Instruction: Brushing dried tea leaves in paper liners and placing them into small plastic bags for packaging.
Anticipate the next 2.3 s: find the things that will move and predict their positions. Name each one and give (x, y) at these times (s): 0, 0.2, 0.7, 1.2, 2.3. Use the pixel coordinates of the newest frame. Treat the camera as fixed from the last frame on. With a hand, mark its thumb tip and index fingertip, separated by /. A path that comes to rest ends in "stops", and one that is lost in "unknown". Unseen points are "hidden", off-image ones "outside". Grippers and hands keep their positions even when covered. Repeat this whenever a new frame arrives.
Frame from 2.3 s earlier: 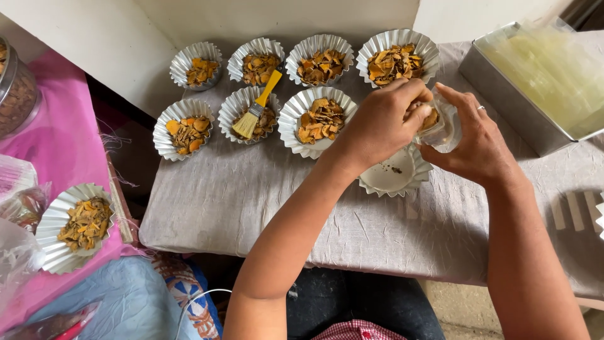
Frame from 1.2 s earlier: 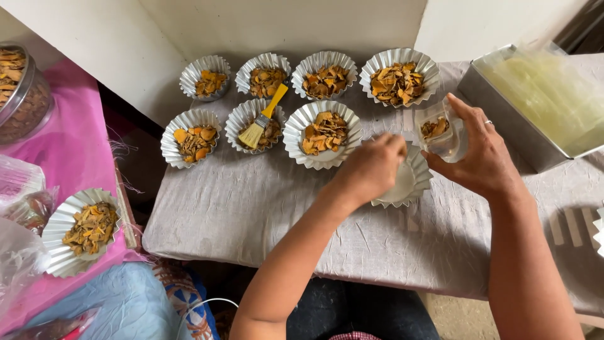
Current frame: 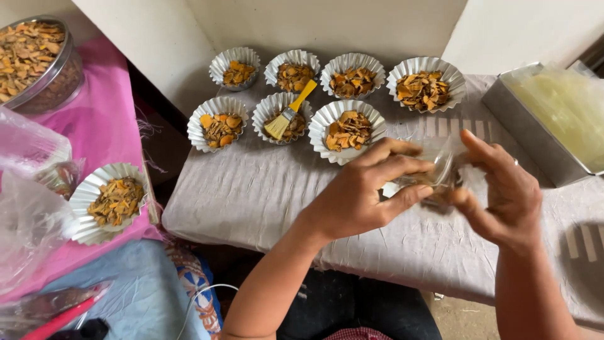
small clear plastic bag of dried slices: (438, 181) (394, 196) (339, 202) (351, 174) (373, 170)
left hand: (424, 197)/(431, 167) (388, 210)/(395, 185) (327, 203)/(324, 201) (350, 163)/(341, 126) (367, 143)/(367, 142)
right hand: (446, 192)/(463, 137) (411, 168)/(403, 161) (354, 172)/(347, 173) (357, 156)/(351, 155) (382, 140)/(375, 144)

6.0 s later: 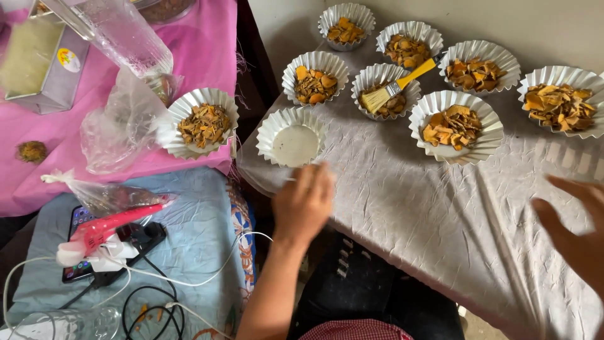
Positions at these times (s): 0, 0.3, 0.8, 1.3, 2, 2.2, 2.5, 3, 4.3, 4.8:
fluted silver liner with jagged rim: (293, 139) (293, 139) (293, 139) (320, 155) (588, 193) (590, 194) (595, 182) (586, 192) outside outside
fluted silver liner of small dried bits: (197, 124) (197, 124) (201, 126) (235, 125) (295, 137) stops
fluted silver liner of dried orange slices: (456, 127) (456, 127) (456, 127) (456, 127) (456, 127) (456, 127) (463, 132) (480, 157) (488, 155) (488, 155)
yellow-handled brush: (396, 87) (396, 87) (396, 87) (396, 87) (396, 87) (396, 87) (396, 87) (396, 87) (427, 96) (434, 111)
left hand: (325, 173)/(323, 163) (223, 168)/(207, 150) (208, 163)/(206, 157) (232, 169)/(234, 162) (297, 176)/(299, 159) (367, 181)/(369, 168) (416, 172)/(441, 156) (442, 192)/(460, 183) (439, 94)/(432, 94) (444, 110)/(438, 110)

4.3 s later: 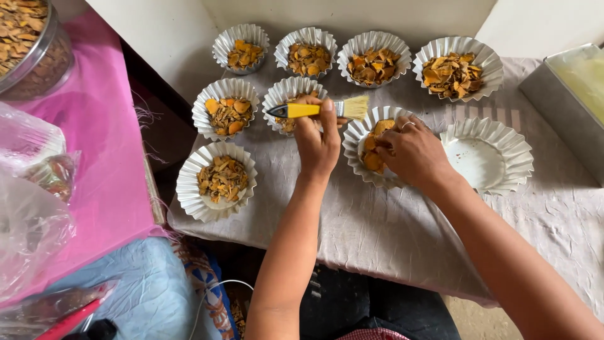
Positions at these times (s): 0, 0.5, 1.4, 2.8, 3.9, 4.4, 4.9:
yellow-handled brush: (319, 110) (331, 122) (333, 122) (347, 126) (352, 135) (339, 123) (340, 123)
dried orange slice: hidden (389, 137) (471, 145) (466, 165) stops
left hand: (331, 104)/(326, 104) (341, 117)/(337, 117) (346, 116)/(339, 121) (359, 123)/(355, 123) (369, 128)/(365, 125) (353, 121)/(352, 121) (349, 116)/(349, 117)
right hand: (380, 149)/(383, 141) (393, 148)/(395, 145) (464, 146)/(476, 152) (466, 147)/(465, 132) (403, 142)/(408, 134) (481, 152)/(484, 142) (382, 139)/(386, 130)

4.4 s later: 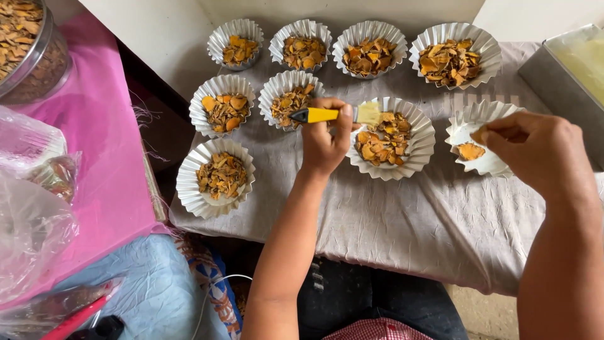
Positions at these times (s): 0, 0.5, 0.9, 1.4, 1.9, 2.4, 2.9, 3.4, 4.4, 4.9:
yellow-handled brush: (335, 114) (336, 114) (334, 116) (361, 126) (344, 114) (332, 111) (332, 113) (335, 112) (342, 114) (336, 111)
left hand: (350, 112)/(349, 112) (346, 107)/(345, 107) (349, 112)/(347, 105) (373, 121)/(377, 118) (353, 110)/(356, 107) (342, 103)/(346, 101) (343, 108)/(349, 106) (346, 110)/(349, 113) (353, 110)/(358, 114) (346, 107)/(348, 107)
right hand: (481, 139)/(484, 129) (381, 129)/(385, 121) (391, 120)/(391, 109) (420, 123)/(413, 110) (439, 139)/(436, 119) (374, 146)/(375, 134) (395, 119)/(388, 120) (481, 138)/(484, 133) (413, 123)/(417, 121) (446, 132)/(450, 120)

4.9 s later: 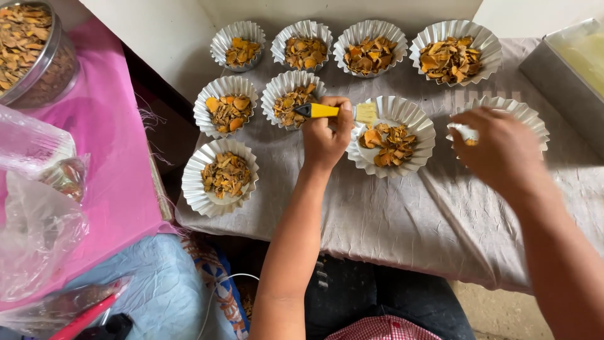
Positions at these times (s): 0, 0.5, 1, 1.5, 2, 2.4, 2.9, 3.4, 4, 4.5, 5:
yellow-handled brush: (336, 111) (329, 111) (329, 110) (362, 127) (353, 120) (347, 120) (356, 126) (342, 124) (344, 126) (362, 129) (337, 117)
round dried orange slice: hidden hidden (379, 128) (403, 106) (495, 144) hidden hidden hidden hidden hidden hidden
oval dried orange slice: hidden hidden hidden hidden hidden hidden (404, 131) (495, 119) (481, 129) stops
left hand: (346, 107)/(348, 107) (339, 104)/(342, 103) (336, 104)/(341, 104) (370, 123)/(372, 124) (363, 117)/(365, 118) (360, 116)/(362, 118) (368, 122)/(369, 122) (355, 119)/(356, 114) (356, 117)/(359, 115) (369, 124)/(371, 121) (352, 114)/(354, 110)
right hand: (446, 130)/(450, 118) (375, 147)/(376, 135) (381, 137)/(383, 130) (411, 112)/(415, 103) (464, 139)/(472, 119) (400, 157)/(395, 148) (409, 133)/(409, 125) (499, 130)/(499, 115) (402, 151)/(403, 144) (414, 120)/(411, 112) (488, 136)/(483, 127)

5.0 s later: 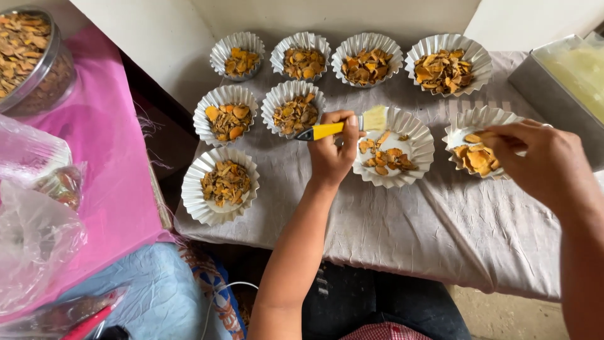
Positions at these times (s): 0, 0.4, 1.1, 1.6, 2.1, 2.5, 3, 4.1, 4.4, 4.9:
right hand: (484, 145)/(479, 136) (414, 155)/(415, 137) (392, 163)/(395, 159) (409, 136)/(406, 137) (479, 131)/(478, 126) (488, 143)/(494, 144) (403, 171)/(411, 173) (483, 144)/(487, 136) (412, 148)/(416, 124) (390, 158)/(387, 151)

